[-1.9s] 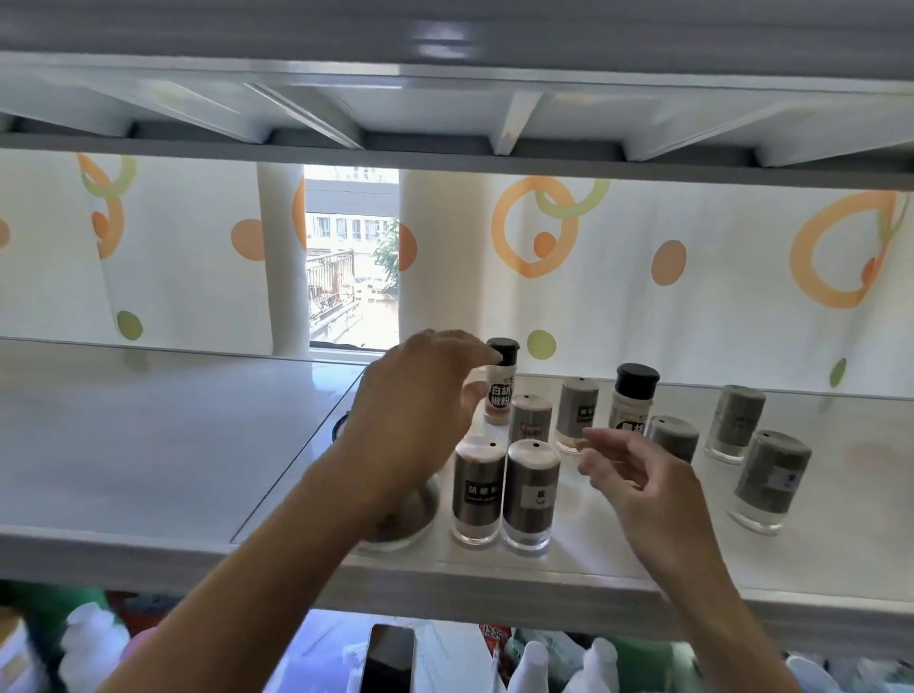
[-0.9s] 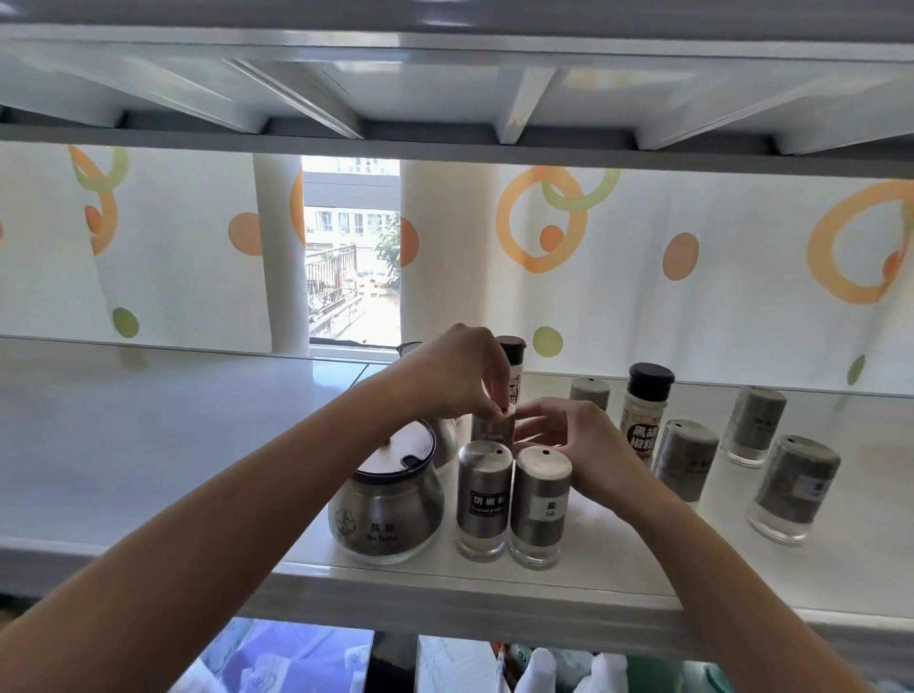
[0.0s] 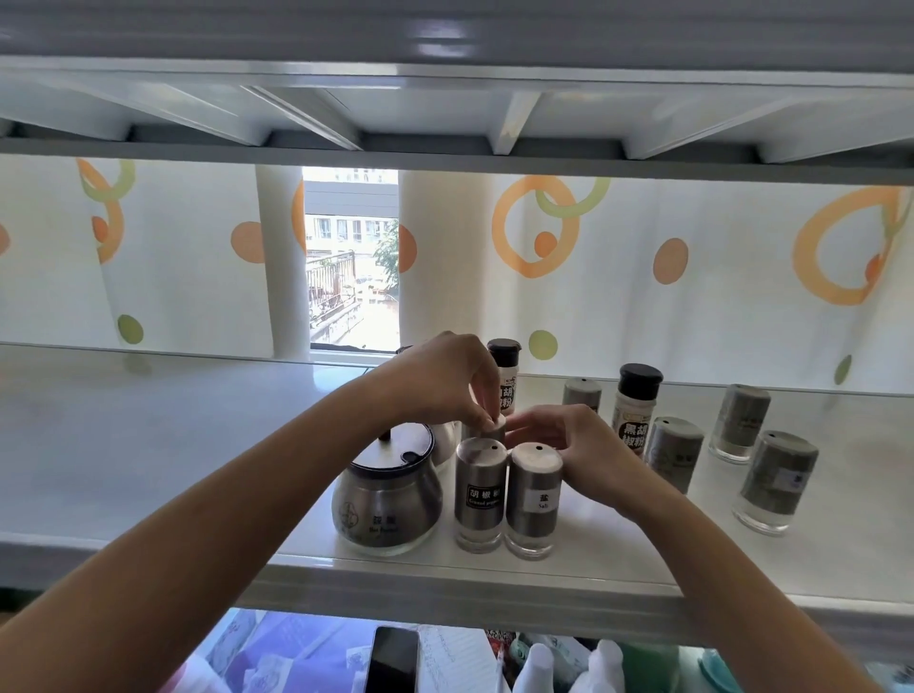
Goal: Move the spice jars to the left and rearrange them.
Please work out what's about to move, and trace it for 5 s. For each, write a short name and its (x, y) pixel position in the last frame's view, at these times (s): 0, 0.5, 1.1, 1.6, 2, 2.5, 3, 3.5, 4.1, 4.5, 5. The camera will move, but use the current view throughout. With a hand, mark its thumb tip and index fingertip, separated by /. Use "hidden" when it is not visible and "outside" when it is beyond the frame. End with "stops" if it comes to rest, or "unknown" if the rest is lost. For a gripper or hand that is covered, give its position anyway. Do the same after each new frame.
steel spice shaker: (581, 394) (581, 394) (567, 421) (540, 423) (529, 431) stops
steel spice shaker: (671, 456) (671, 456) (671, 456) (671, 456) (671, 456) (671, 456) (686, 457) (652, 334) (494, 348) (493, 370) (487, 389)
left hand: (494, 425)/(498, 419) (523, 389)/(529, 374) (514, 400)/(517, 391) (510, 414)/(513, 405) (517, 419)/(533, 410) (661, 367)/(631, 314) (680, 508)/(677, 438) (642, 355)/(660, 349) (512, 327)/(497, 333) (513, 347)/(494, 339) (495, 378)/(483, 384)
right hand: (510, 458)/(491, 431) (575, 390)/(554, 352) (573, 414)/(557, 389) (547, 434)/(526, 410) (545, 443)/(524, 426) (741, 383)/(745, 344) (672, 486)/(683, 439) (627, 367)/(642, 337) (499, 374)/(509, 343) (500, 386)/(499, 338) (504, 402)/(490, 380)

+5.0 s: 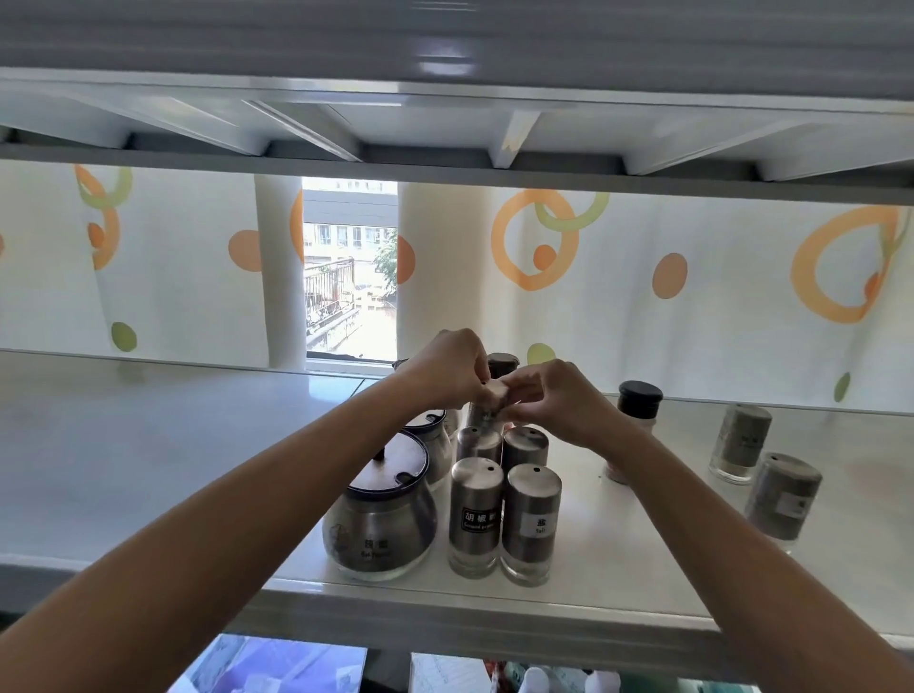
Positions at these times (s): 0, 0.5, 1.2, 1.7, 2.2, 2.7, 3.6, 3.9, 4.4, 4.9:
steel spice shaker with pale label: (781, 499) (781, 499) (781, 499) (781, 499) (788, 513) (652, 373) (520, 412) stops
left hand: (492, 394)/(480, 401) (492, 416)/(479, 408) (501, 411)/(480, 403) (679, 401)/(661, 364) (787, 499)/(762, 482) (692, 340)/(640, 337) (535, 407)/(511, 402) (541, 422)/(518, 410) (612, 360)/(592, 325) (764, 446)/(722, 407)
right hand: (501, 419)/(487, 397) (503, 431)/(489, 402) (507, 427)/(497, 390) (764, 380)/(768, 334) (778, 524)/(777, 484) (648, 382)/(658, 364) (526, 426)/(518, 413) (529, 439)/(522, 431) (669, 404)/(657, 383) (760, 442)/(756, 419)

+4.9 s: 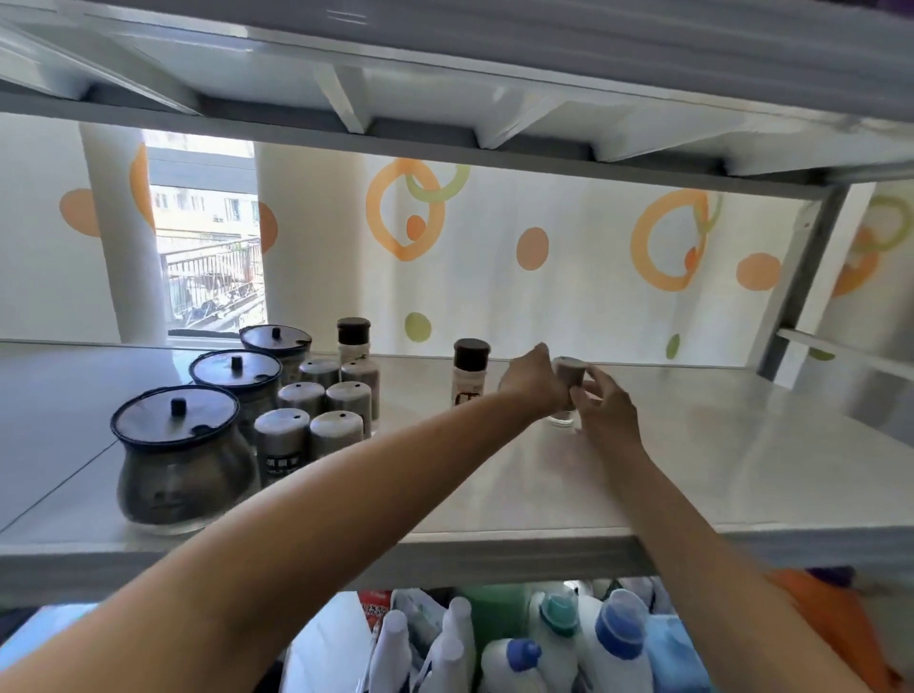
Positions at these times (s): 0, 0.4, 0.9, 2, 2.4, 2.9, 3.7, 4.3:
steel spice shaker: (566, 387) (558, 402) (535, 398) (325, 313) (329, 340) (330, 354) stops
left hand: (569, 389)/(546, 360) (566, 380)/(553, 377) (553, 375)/(537, 352) (338, 285)/(331, 272) (333, 322)/(328, 314) (327, 354)/(327, 344) (330, 322)/(325, 328) (336, 326)/(364, 320)
right hand: (577, 389)/(580, 370) (570, 405)/(565, 379) (550, 402)/(550, 379) (333, 306)/(331, 272) (334, 336)/(335, 310) (337, 356)/(332, 350) (376, 312)/(368, 303) (455, 357)/(460, 344)

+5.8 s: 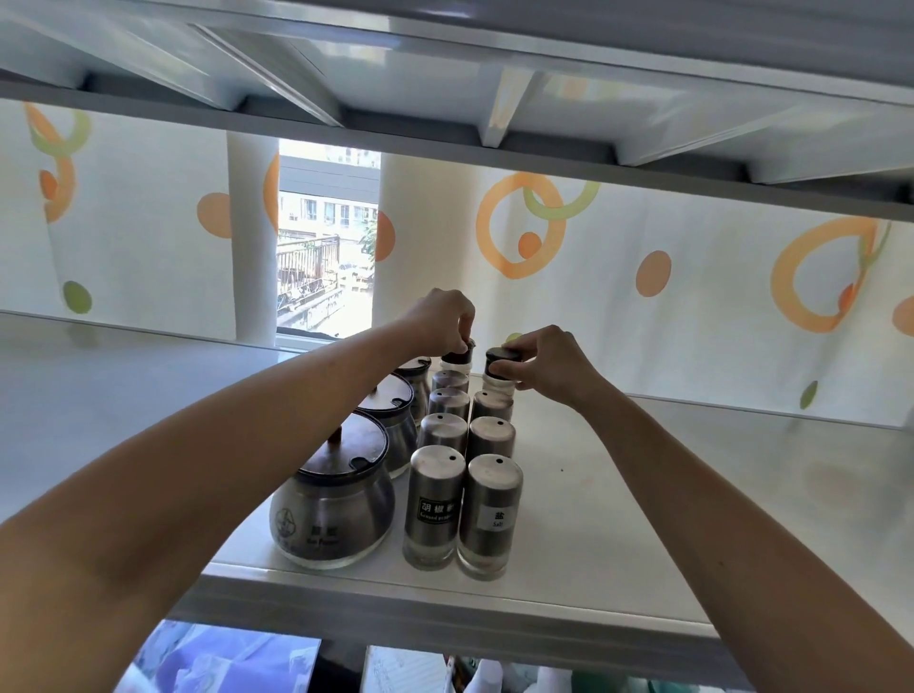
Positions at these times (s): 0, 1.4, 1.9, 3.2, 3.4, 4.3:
black-capped black pepper bottle: (500, 373) (487, 372) stops
round steel seasoning pot with lid: (333, 496) (333, 496) (337, 483) (344, 482) stops
round steel seasoning pot with lid: (414, 377) (414, 377) (394, 366) stops
left hand: (463, 348)/(462, 341) (340, 269)/(368, 283) (335, 355)/(367, 378) (324, 351)/(366, 383) (271, 358)/(328, 375) (274, 370)/(343, 386)
right hand: (490, 366)/(500, 368) (558, 343)/(529, 362) (543, 359)/(453, 394) (534, 359)/(442, 389) (576, 367)/(538, 399) (568, 400)/(507, 397)

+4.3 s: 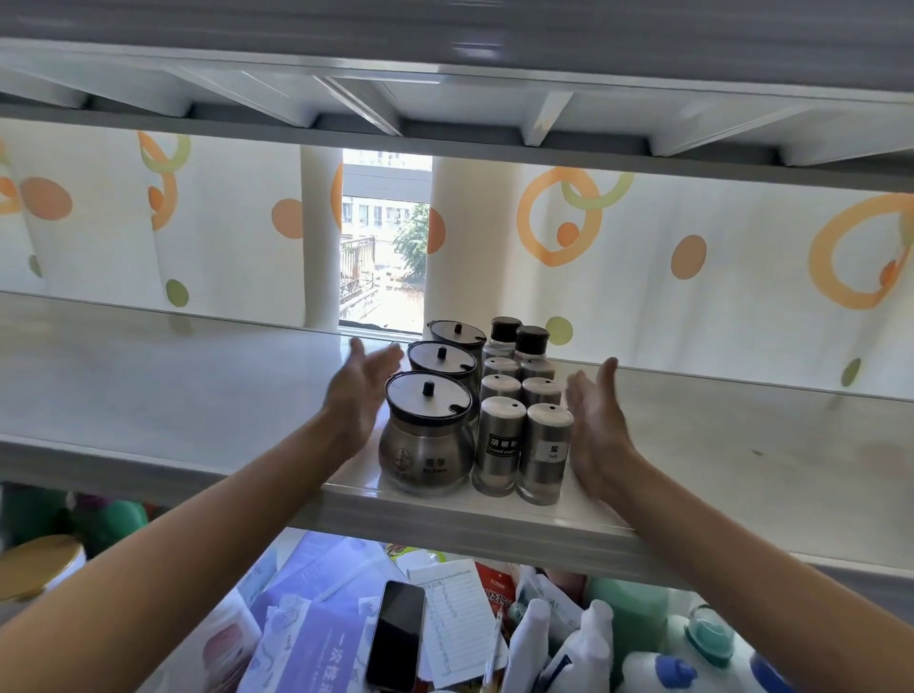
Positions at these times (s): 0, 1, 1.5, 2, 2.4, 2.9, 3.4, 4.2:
steel shaker with black label: (498, 446) (501, 419) (500, 415) (499, 409) (499, 405) (499, 404) (499, 430) (499, 430)
steel shaker with white label: (544, 453) (547, 420) (544, 416) (542, 409) (541, 406) (541, 405) (541, 432) (541, 432)
round steel seasoning pot with lid: (426, 433) (428, 403) (430, 398) (432, 392) (432, 389) (432, 388) (432, 416) (432, 416)
left hand: (359, 341)/(412, 356) (393, 385)/(488, 449) (400, 378)/(488, 439) (404, 375)/(487, 434) (407, 372)/(487, 433) (411, 373)/(486, 426) (352, 337)/(380, 342) (332, 323)/(385, 339)
right hand: (607, 361)/(552, 364) (560, 386)/(465, 444) (554, 383)/(463, 437) (547, 378)/(463, 431) (548, 377)/(464, 429) (548, 376)/(466, 427) (641, 371)/(592, 377) (653, 353)/(597, 351)

